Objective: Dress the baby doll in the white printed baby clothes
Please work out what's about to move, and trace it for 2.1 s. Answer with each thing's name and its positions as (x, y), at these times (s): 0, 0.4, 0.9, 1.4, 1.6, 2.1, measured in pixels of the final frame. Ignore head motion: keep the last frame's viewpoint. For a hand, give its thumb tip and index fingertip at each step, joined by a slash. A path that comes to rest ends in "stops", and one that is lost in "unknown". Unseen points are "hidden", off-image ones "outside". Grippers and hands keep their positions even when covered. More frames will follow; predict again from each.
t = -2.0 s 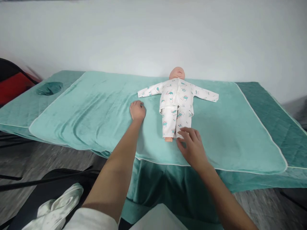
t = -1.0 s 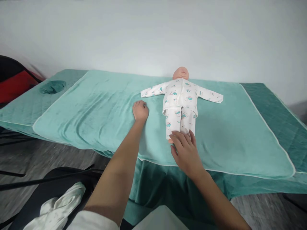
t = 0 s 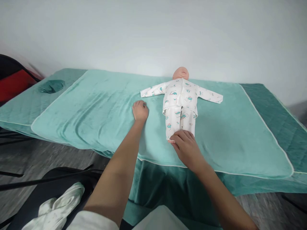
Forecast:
left hand: (144, 107)/(147, 105) (143, 107)/(147, 105) (167, 144)/(167, 139) (164, 140)/(166, 140) (160, 142)/(162, 143) (183, 142)/(185, 136)
right hand: (174, 140)/(171, 141) (181, 155)/(178, 150) (177, 143)/(178, 140) (175, 144)/(174, 145) (177, 149)/(176, 149) (191, 143)/(192, 139)

